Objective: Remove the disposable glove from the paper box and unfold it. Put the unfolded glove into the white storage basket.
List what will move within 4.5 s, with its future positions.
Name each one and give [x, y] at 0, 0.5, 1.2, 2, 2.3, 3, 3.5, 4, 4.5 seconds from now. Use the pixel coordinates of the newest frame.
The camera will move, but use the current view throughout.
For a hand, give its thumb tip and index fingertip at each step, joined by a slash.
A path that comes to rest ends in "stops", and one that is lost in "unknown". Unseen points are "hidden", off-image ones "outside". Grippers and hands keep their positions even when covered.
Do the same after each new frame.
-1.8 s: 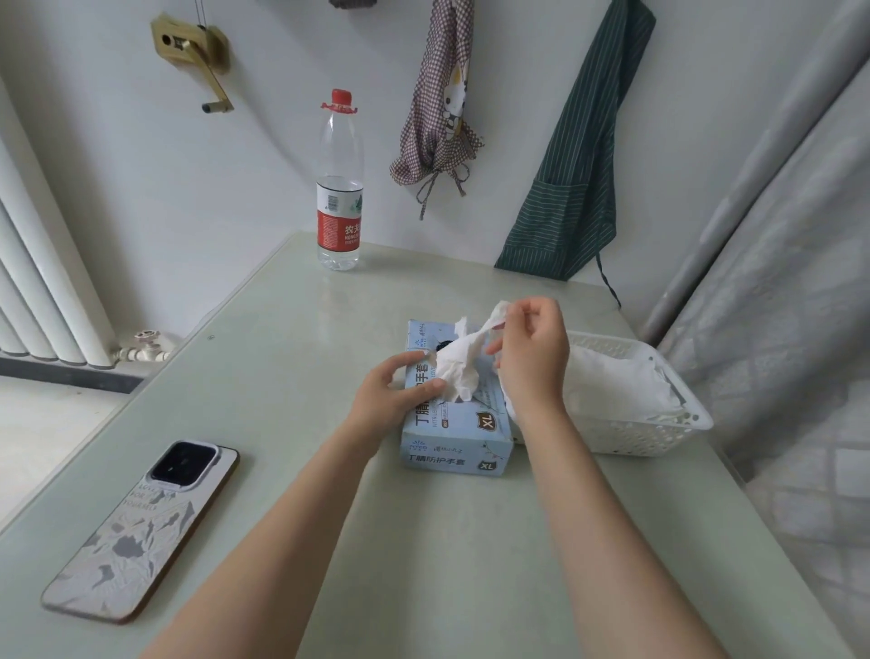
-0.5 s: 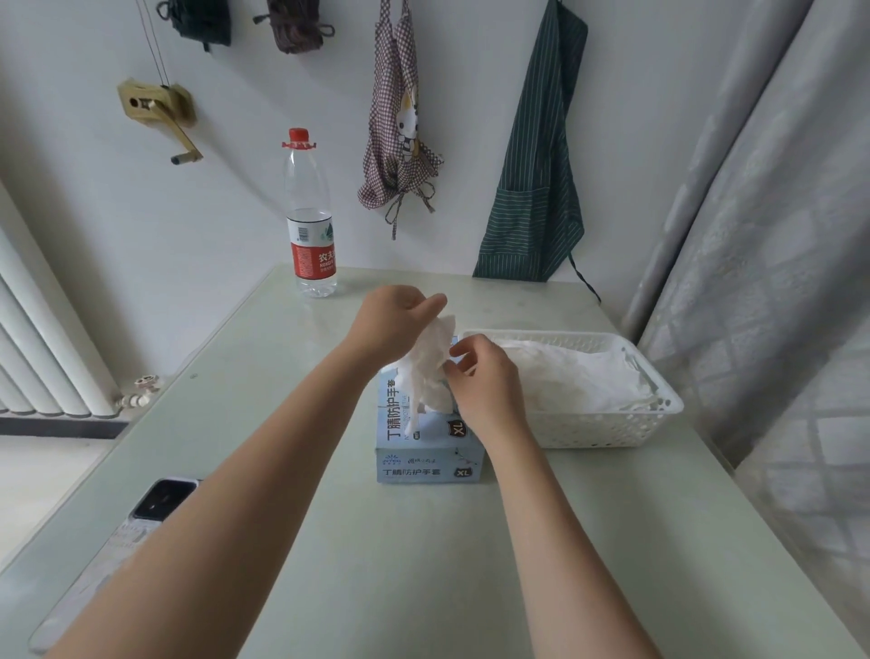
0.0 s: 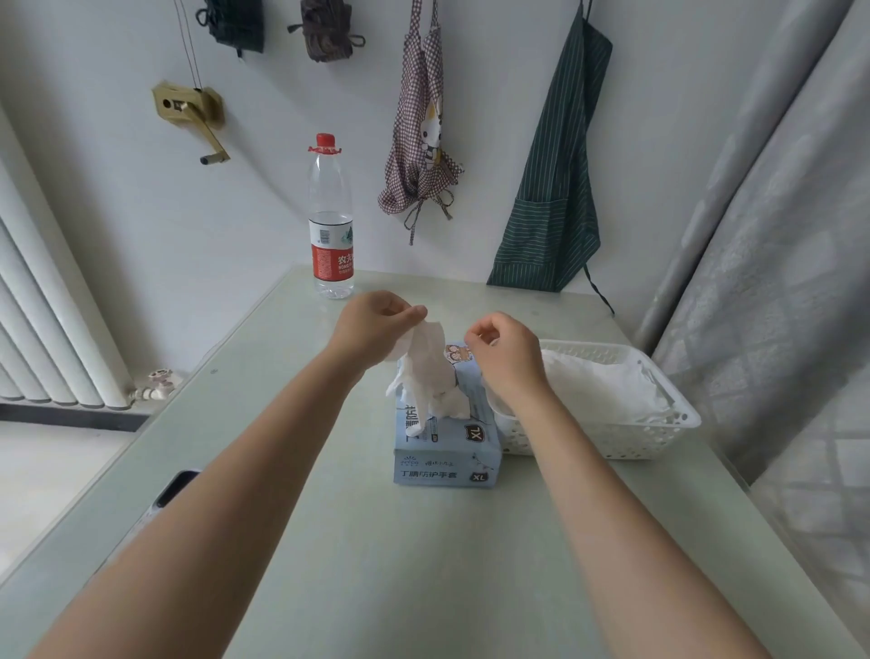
white disposable glove: [427, 364] [452, 336] [438, 307] [497, 327] [504, 343] [546, 345] [594, 371] [592, 386] [597, 385]
white disposable glove: [415, 398] [415, 398] [415, 398] [415, 398] [415, 398] [415, 398] [415, 398] [415, 398] [433, 377]
left hand: [423, 304]/[413, 318] [440, 281]/[424, 296] [416, 259]/[416, 275] [491, 249]/[496, 266] [528, 257]/[522, 278] [506, 294]/[513, 288] [595, 404]/[581, 361] [580, 416]/[564, 379] [459, 340]/[453, 340]
right hand: [472, 335]/[467, 337] [480, 294]/[471, 296] [472, 322]/[475, 314] [532, 273]/[528, 255] [525, 241]/[533, 262] [606, 331]/[600, 327] [639, 354]/[651, 362] [644, 374]/[644, 359] [503, 336]/[496, 339]

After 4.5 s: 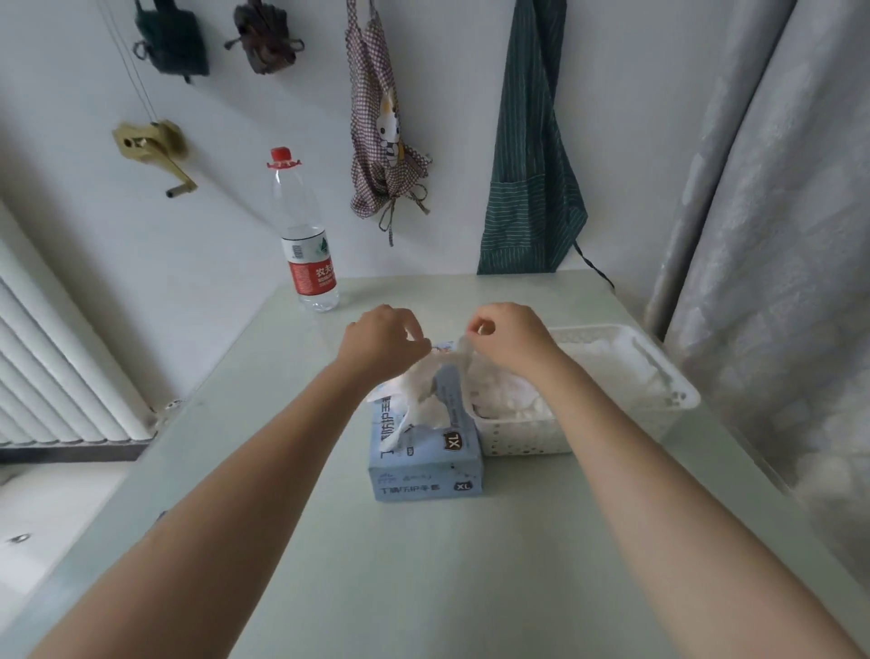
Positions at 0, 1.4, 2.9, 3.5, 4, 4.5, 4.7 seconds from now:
white disposable glove: [415, 383] [411, 390] [419, 362] [433, 339] [475, 314] [555, 374] [570, 370]
left hand: [429, 344]/[422, 344] [412, 380]/[390, 373] [437, 337]/[428, 295] [434, 302]/[434, 297] [435, 272]/[435, 282] [569, 346]/[555, 336] [580, 372]/[560, 338]
right hand: [474, 333]/[468, 338] [443, 348]/[436, 355] [447, 294]/[436, 292] [449, 269]/[453, 280] [538, 285]/[533, 282] [622, 344]/[617, 353] [640, 335]/[640, 330]

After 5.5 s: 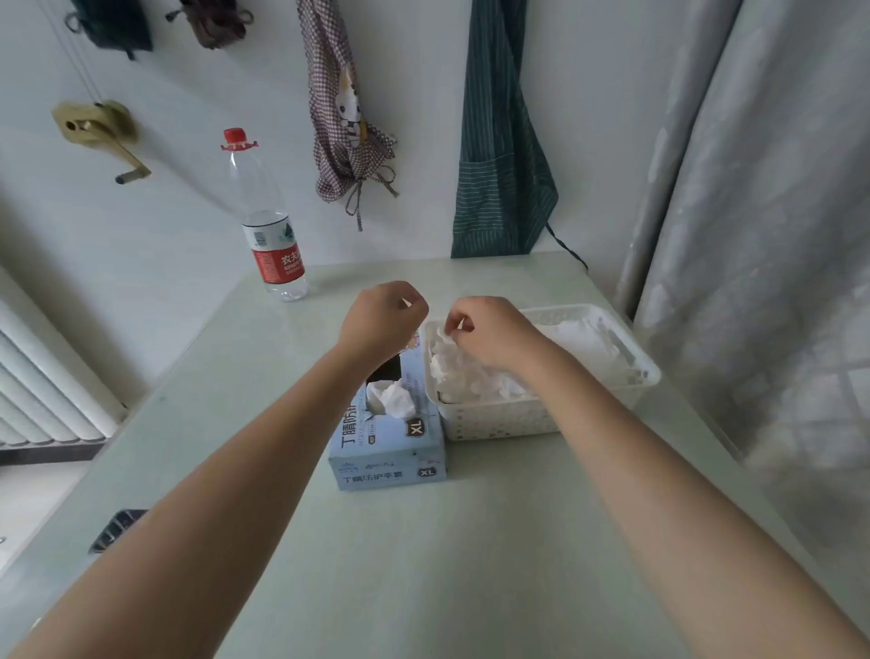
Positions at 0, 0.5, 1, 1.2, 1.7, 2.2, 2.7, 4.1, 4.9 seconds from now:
white disposable glove: [391, 398] [373, 378] [347, 339] [345, 315] [336, 307] [355, 337] [430, 341] [532, 347] [484, 359]
left hand: [418, 302]/[425, 309] [369, 363]/[379, 344] [337, 298]/[336, 309] [316, 282]/[330, 282] [297, 279]/[313, 275] [347, 307]/[370, 297] [393, 312]/[408, 320] [520, 332]/[497, 306] [372, 370]/[370, 345]
right hand: [455, 327]/[449, 329] [372, 338]/[376, 348] [372, 290]/[375, 290] [344, 311]/[369, 297] [387, 294]/[386, 310] [329, 259]/[345, 269] [469, 243]/[483, 246] [562, 303]/[591, 292] [376, 332]/[371, 337]

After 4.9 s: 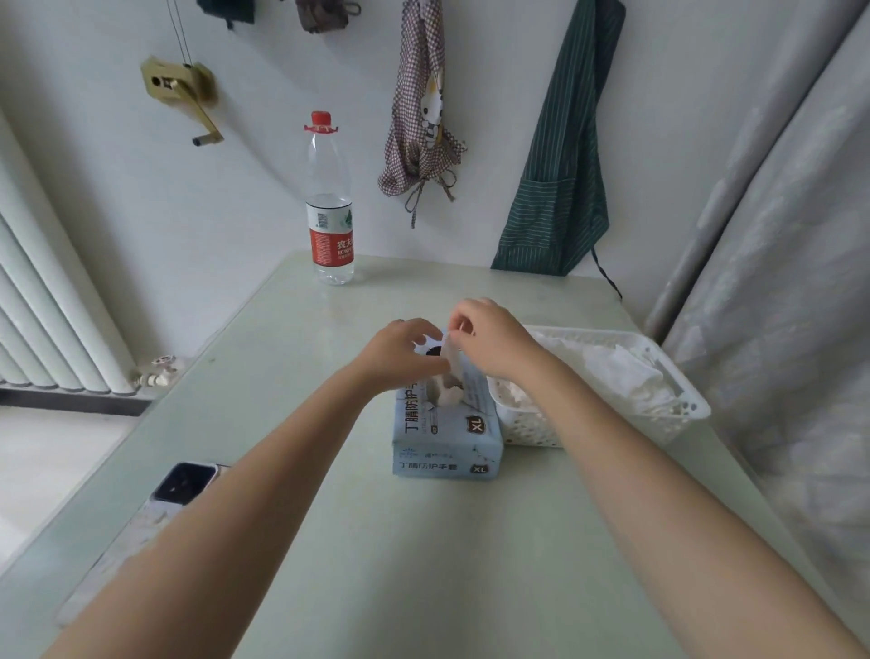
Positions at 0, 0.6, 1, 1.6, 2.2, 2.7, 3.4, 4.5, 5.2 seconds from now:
white disposable glove: [450, 374] [453, 314] [459, 305] [587, 333] [667, 337] [641, 356] [710, 368] [596, 376] [596, 376]
white disposable glove: hidden hidden hidden [443, 390] [443, 390] hidden hidden [444, 392] [449, 313]
left hand: [447, 363]/[443, 339] [420, 295]/[429, 300] [412, 320]/[418, 319] [506, 291]/[506, 297] [538, 323]/[543, 333] [585, 314]/[576, 299] [613, 357]/[594, 328] [407, 347]/[426, 341] [440, 349]/[441, 319]
right hand: [456, 328]/[451, 332] [465, 286]/[477, 268] [497, 298]/[486, 301] [523, 231]/[538, 257] [608, 264]/[580, 262] [644, 330]/[636, 333] [651, 330]/[645, 319] [439, 370]/[446, 362] [466, 276]/[460, 282]

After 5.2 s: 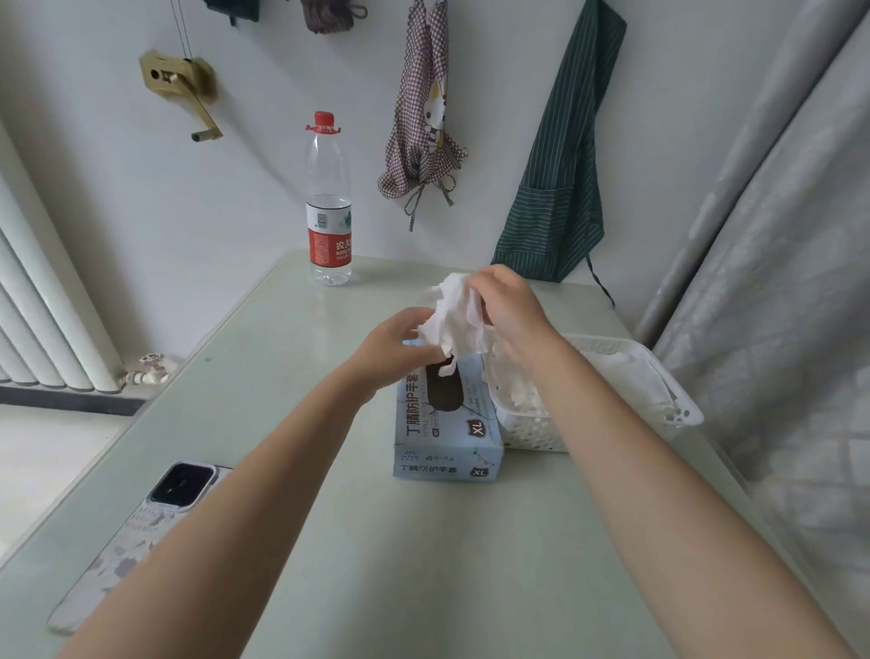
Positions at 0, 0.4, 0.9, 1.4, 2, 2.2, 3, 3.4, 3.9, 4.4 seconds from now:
blue paper glove box: [447, 414] [447, 414] [447, 414] [447, 414] [447, 414] [447, 414] [447, 414] [447, 414] [450, 411] [407, 351]
white disposable glove: [455, 318] [473, 327] [466, 333] [503, 326] [555, 344] [552, 337] [645, 367] [631, 380] [603, 360] [603, 360]
left hand: [443, 353]/[444, 323] [432, 314]/[445, 324] [402, 321]/[404, 323] [486, 300]/[486, 279] [476, 337]/[473, 344] [475, 318]/[473, 327] [608, 389]/[589, 352] [600, 408]/[579, 368] [422, 363]/[393, 341] [381, 357]/[362, 344]
right hand: [471, 282]/[464, 287] [482, 291]/[477, 310] [506, 323]/[508, 312] [500, 235]/[485, 241] [551, 244]/[559, 239] [574, 280]/[580, 269] [655, 344]/[652, 336] [586, 372]/[594, 365] [436, 421]/[446, 405] [420, 381]/[409, 351]

